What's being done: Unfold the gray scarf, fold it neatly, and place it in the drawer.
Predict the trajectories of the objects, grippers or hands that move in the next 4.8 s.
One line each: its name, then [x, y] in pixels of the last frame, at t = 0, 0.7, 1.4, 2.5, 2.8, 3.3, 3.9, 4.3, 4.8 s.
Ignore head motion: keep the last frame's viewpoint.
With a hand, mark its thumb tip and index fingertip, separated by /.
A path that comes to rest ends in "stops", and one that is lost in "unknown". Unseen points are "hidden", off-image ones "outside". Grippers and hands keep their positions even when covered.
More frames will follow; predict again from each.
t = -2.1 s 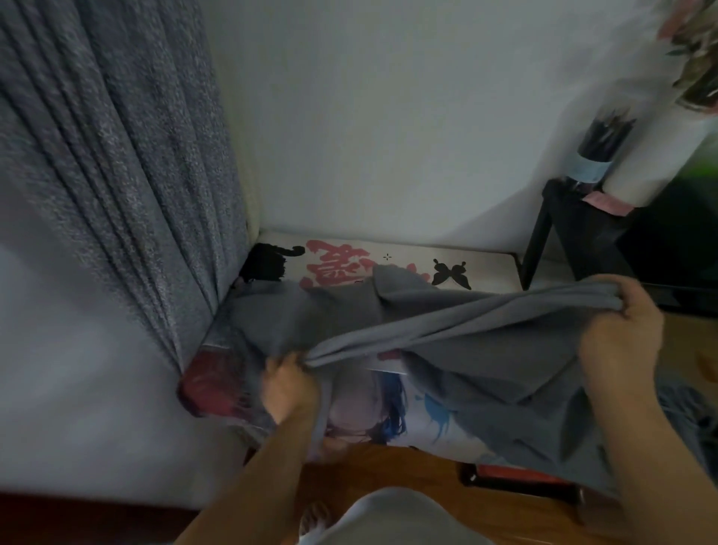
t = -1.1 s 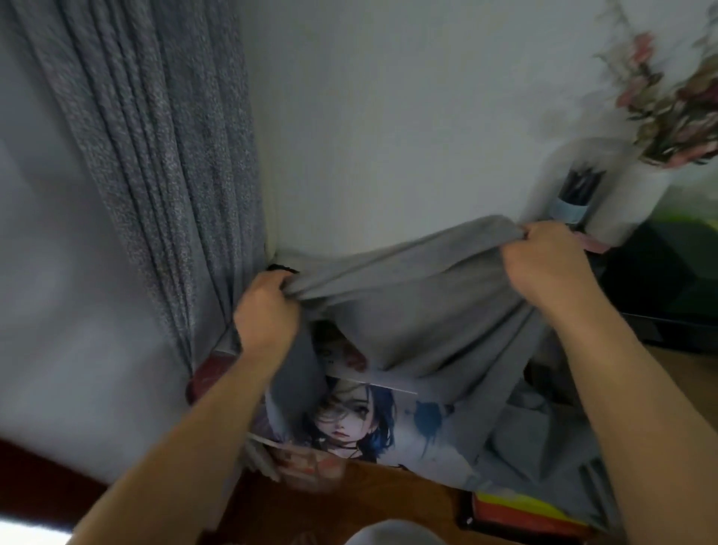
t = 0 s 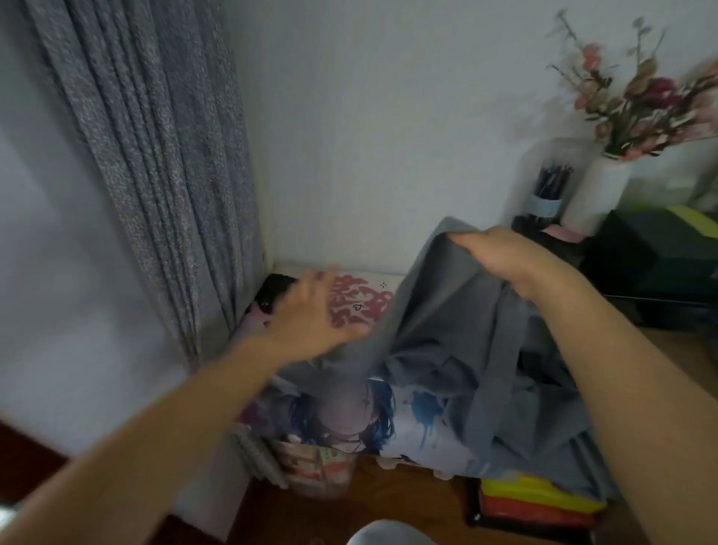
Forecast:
gray fringed scarf: [460, 348] [399, 387] [472, 181] [379, 324] [373, 345] [356, 350] [408, 354] [491, 336] [484, 349]
left hand: [369, 327]/[336, 264] [251, 401]/[258, 397] [202, 33]/[210, 21] [193, 390]/[214, 363] [174, 432]/[207, 403] [356, 430]/[361, 422] [558, 448]/[555, 427] [553, 414]/[541, 383] [582, 397]/[553, 365]
right hand: [435, 236]/[452, 256] [445, 411]/[450, 409] [638, 107]/[636, 84] [510, 429]/[499, 404] [482, 420]/[473, 394] [526, 444]/[512, 416] [612, 418]/[607, 425] outside outside

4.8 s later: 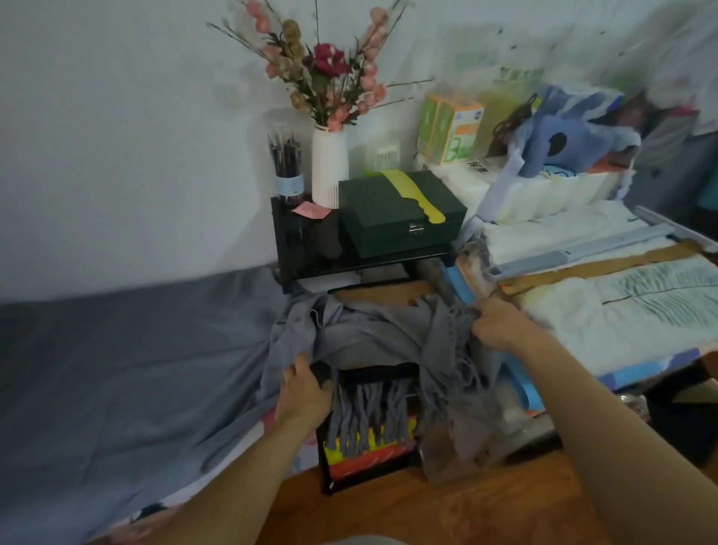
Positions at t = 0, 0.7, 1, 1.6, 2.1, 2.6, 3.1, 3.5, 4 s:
gray fringed scarf: [236, 360] [180, 364] [187, 365] [214, 360] [241, 370] [280, 364] [270, 352] [197, 389] [109, 369]
left hand: [328, 378]/[305, 353] [258, 349]/[253, 373] [254, 388]/[244, 415] [308, 354]/[296, 375] [341, 411]/[342, 410] [374, 242]/[333, 163] [228, 202]/[252, 205] [49, 319]/[93, 320] outside
right hand: [480, 324]/[473, 324] [358, 347]/[359, 304] [329, 338]/[333, 314] [463, 197]/[465, 186] [470, 285]/[491, 276] [351, 83]/[378, 140] [406, 276]/[412, 275] [193, 255]/[206, 255] outside

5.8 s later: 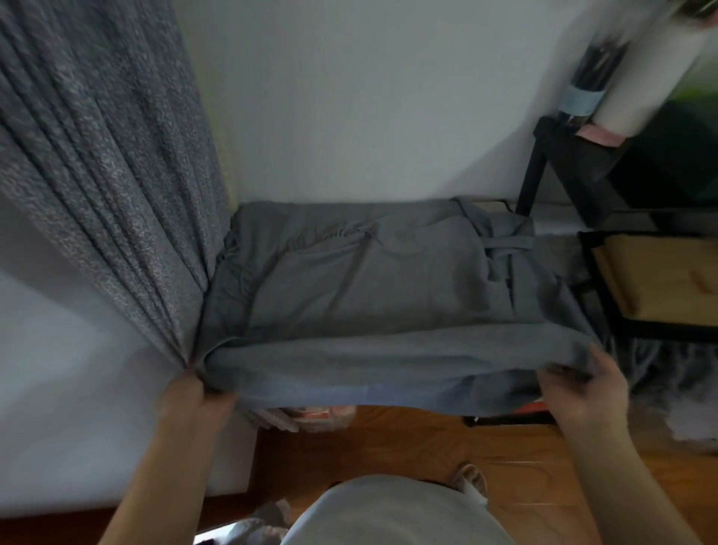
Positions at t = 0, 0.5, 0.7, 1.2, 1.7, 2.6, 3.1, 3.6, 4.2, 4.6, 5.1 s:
gray fringed scarf: [393, 303] [392, 293] [392, 289] [391, 280] [399, 306] [409, 299] [414, 296] [418, 302] [416, 297] [420, 296] [423, 303]

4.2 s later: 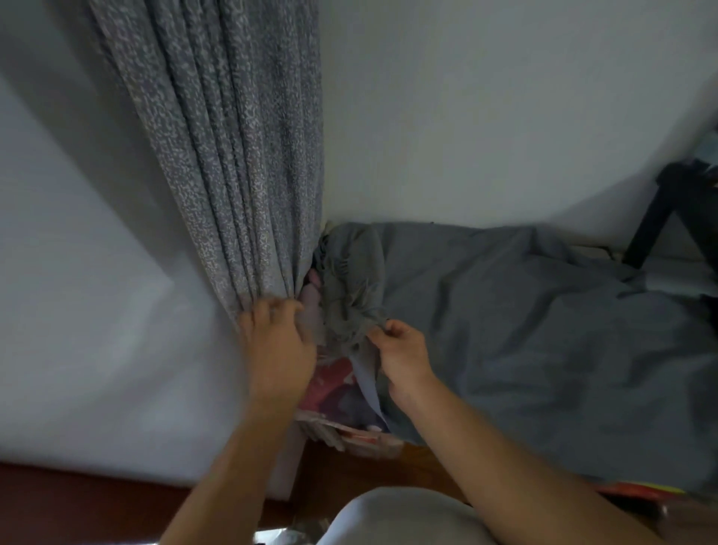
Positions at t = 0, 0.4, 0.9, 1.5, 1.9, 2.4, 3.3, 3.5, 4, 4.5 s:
gray fringed scarf: [516, 343] [521, 343] [522, 350] [495, 349] [495, 351] [502, 350] [496, 349] [496, 353] [488, 353] [502, 351]
left hand: [294, 333]/[300, 321] [352, 361]/[361, 357] [325, 351]/[338, 347] [328, 351]/[329, 345] [321, 354]/[324, 352] [340, 368]/[336, 354] [325, 363]/[315, 359] [337, 364]/[338, 358] [328, 366]/[340, 355] [294, 313]/[309, 312]
right hand: [371, 333]/[375, 345] [337, 346]/[341, 350] [369, 323]/[365, 332] [338, 344]/[335, 341] [355, 338]/[345, 335] [365, 335]/[352, 337] [389, 308]/[391, 303] [339, 348]/[339, 342] [334, 366]/[324, 352] [318, 345]/[297, 317]

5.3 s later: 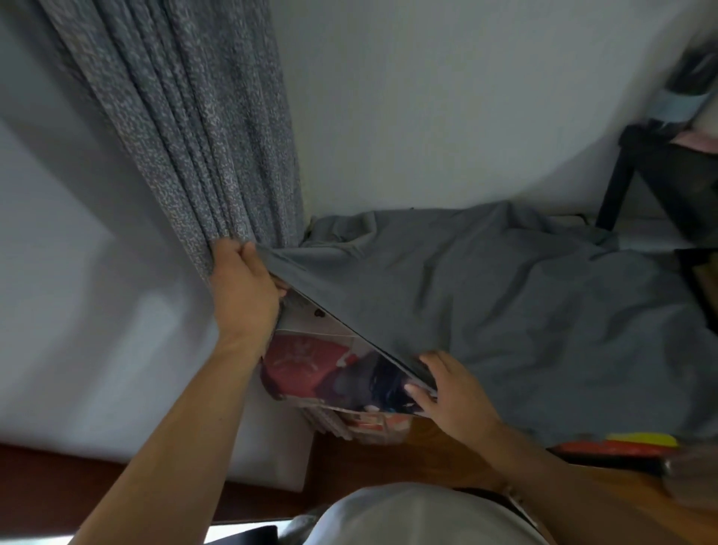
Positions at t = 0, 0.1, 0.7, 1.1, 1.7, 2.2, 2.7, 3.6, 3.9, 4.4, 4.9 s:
gray fringed scarf: [494, 309] [497, 311] [495, 311] [494, 316] [520, 245] [446, 178] [440, 207] [514, 192] [521, 163] [563, 249] [567, 299]
left hand: [246, 238]/[254, 250] [235, 247]/[245, 254] [230, 245]/[238, 249] [228, 245]/[236, 247] [199, 224]/[196, 215] [183, 127]/[193, 109] [230, 107]/[231, 105] outside outside [559, 31]/[512, 35] [503, 189]/[517, 205]
right hand: [410, 384]/[417, 364] [411, 390]/[418, 369] [415, 413]/[397, 361] [426, 393]/[421, 369] [516, 284]/[515, 261] [614, 97]/[592, 92] [611, 67]/[593, 68] [647, 167]/[640, 164] outside [655, 94]/[650, 103] [608, 123]/[586, 128]

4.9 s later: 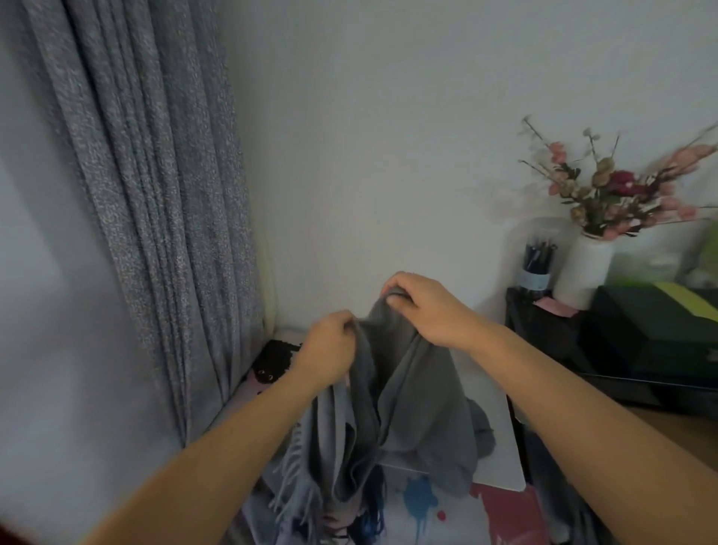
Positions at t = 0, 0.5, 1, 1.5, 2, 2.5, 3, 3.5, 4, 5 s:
gray fringed scarf: [376, 410] [340, 301] [350, 271] [350, 287] [355, 153] [330, 370] [331, 387] [344, 390] [359, 389] [336, 358]
left hand: [345, 327]/[353, 339] [234, 161]/[247, 164] [177, 94]/[190, 95] [240, 160]/[256, 166] [221, 36]/[236, 40] [221, 357]/[235, 352] [315, 467]/[337, 417] [328, 453]/[320, 444] [336, 446]/[338, 431] [352, 387]/[347, 378]
right hand: [392, 297]/[383, 298] [502, 251]/[489, 255] [516, 84]/[492, 113] [490, 175]/[481, 175] [533, 21]/[513, 14] [413, 414]/[401, 414] [335, 456]/[339, 474] [471, 437]/[472, 437] [459, 364]/[459, 366] [359, 380]/[355, 378]

